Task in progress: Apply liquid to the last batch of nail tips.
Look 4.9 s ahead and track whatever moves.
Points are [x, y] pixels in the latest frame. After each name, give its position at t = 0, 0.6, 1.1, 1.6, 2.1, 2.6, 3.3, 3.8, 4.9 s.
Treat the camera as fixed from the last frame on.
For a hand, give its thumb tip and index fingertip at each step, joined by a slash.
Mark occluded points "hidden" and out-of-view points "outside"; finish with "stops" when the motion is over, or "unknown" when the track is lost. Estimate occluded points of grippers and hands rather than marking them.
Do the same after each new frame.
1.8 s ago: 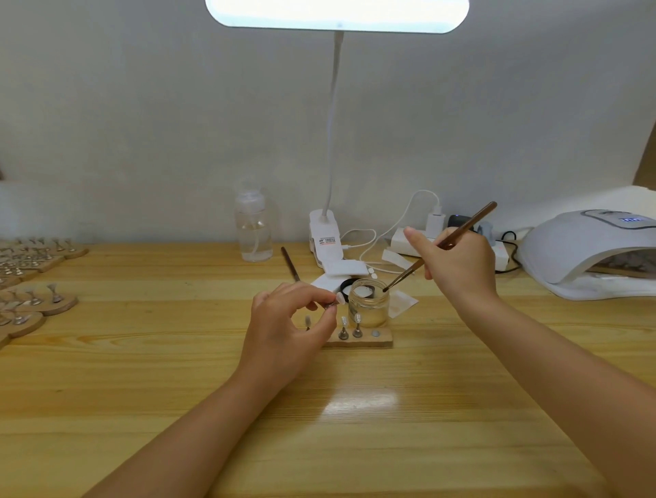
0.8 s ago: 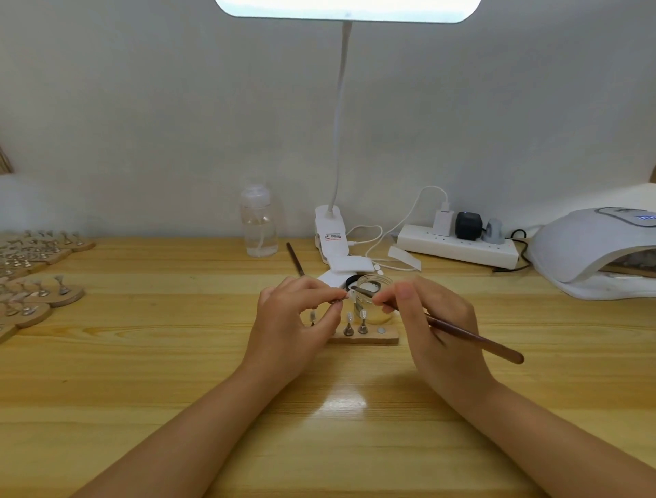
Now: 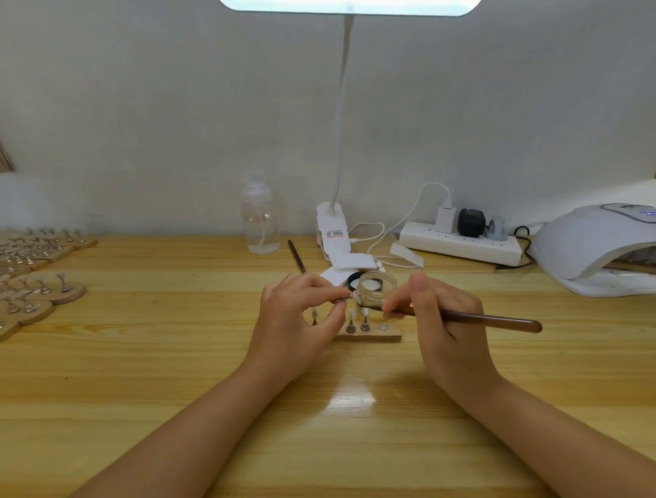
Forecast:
brown-handled nail brush: [451, 316] [451, 317] [441, 316] [448, 313] [458, 311] [438, 325] [447, 310] stops
left hand: [345, 302]/[358, 291] [347, 302]/[357, 291] [347, 303]/[357, 292] [346, 302]/[357, 290] [349, 303]/[356, 291] [348, 304]/[342, 302] [347, 304]/[342, 302] [343, 299]/[350, 290] [342, 295]/[352, 284]
right hand: [417, 272]/[383, 301] [416, 273]/[383, 305] [409, 272]/[376, 299] [415, 268]/[379, 292] [426, 266]/[389, 287] [402, 279]/[369, 304] [413, 267]/[375, 302] [409, 264]/[381, 289] [414, 266]/[376, 295]

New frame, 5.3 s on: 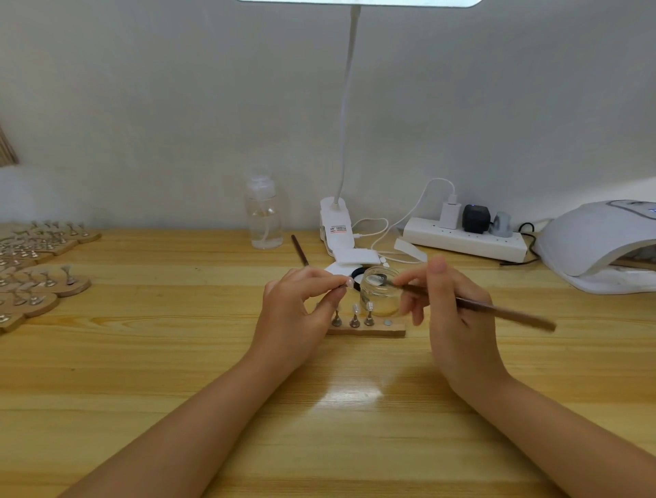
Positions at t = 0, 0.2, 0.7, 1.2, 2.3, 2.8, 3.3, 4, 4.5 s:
brown-handled nail brush: [463, 303] [435, 319] [447, 321] [452, 326] [439, 335] [441, 329] [437, 324] [450, 323] [452, 322]
right hand: [432, 258]/[391, 274] [384, 277]/[374, 278] [415, 273]/[377, 301] [411, 274]/[380, 306] [396, 282]/[373, 313] [405, 277]/[374, 310] [409, 275]/[373, 306] [417, 272]/[380, 307] [420, 272]/[381, 311]

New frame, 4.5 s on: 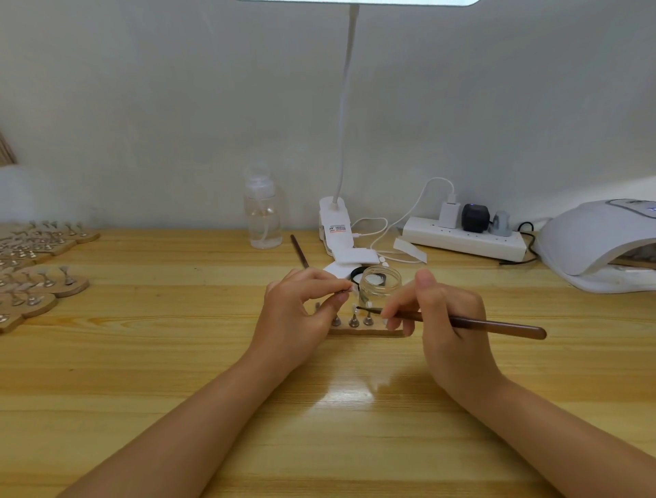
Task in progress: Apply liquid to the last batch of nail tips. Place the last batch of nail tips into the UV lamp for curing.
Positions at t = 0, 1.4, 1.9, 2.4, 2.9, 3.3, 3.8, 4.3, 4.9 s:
brown-handled nail brush: [451, 321] [450, 311] [412, 325] [436, 313] [432, 326] [444, 310] [429, 333] [423, 317] [423, 317]
nail tip on metal peg: [351, 290] [347, 286] [362, 296] [384, 285] [391, 316] [390, 316] [392, 311] [420, 286] outside
wooden nail tip holder strip: [355, 327] [355, 327] [355, 327] [355, 327] [355, 324] [356, 325] [358, 320] [381, 297] [647, 256]
left hand: [349, 293]/[361, 276] [347, 293]/[352, 283] [368, 302]/[372, 282] [380, 326]/[367, 261] [365, 325]/[353, 283] [363, 329]/[354, 286] [362, 325]/[350, 277] [385, 311]/[372, 259] outside/[625, 221]
right hand: [419, 271]/[380, 310] [412, 263]/[385, 282] [351, 305]/[369, 281] [379, 291]/[390, 276] [384, 314]/[386, 298] [415, 288]/[415, 275] [416, 298]/[385, 283] [435, 291]/[414, 280] [614, 272]/[622, 276]

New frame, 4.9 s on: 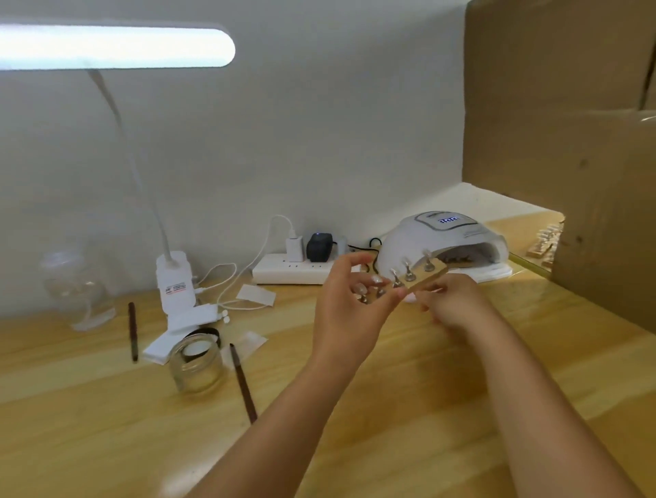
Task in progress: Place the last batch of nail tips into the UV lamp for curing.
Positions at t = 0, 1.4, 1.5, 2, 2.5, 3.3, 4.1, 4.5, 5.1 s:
nail tip on metal peg: [428, 262] [458, 269] [458, 269] [458, 271] [460, 272] [457, 269] [463, 278] [480, 291] [473, 266]
wooden nail tip holder strip: [400, 285] [438, 282] [439, 282] [439, 285] [441, 284] [438, 283] [441, 289] [455, 296] [450, 270]
wooden nail tip holder strip: [458, 262] [508, 265] [545, 273] [530, 258] [522, 248] [524, 245] [533, 219] stops
left hand: [412, 289]/[383, 255] [443, 289]/[423, 270] [443, 287]/[423, 269] [446, 289]/[423, 269] [446, 292]/[424, 272] [443, 288]/[420, 267] [446, 290]/[422, 265] [459, 300]/[440, 267] [428, 267]/[401, 238]
right hand: [413, 287]/[412, 292] [522, 286]/[539, 289] [555, 297]/[580, 303] [525, 261]/[542, 267] [515, 255]/[527, 267] [513, 256]/[523, 269] [483, 281]/[479, 273] [478, 308]/[477, 294] [469, 269]/[472, 269]

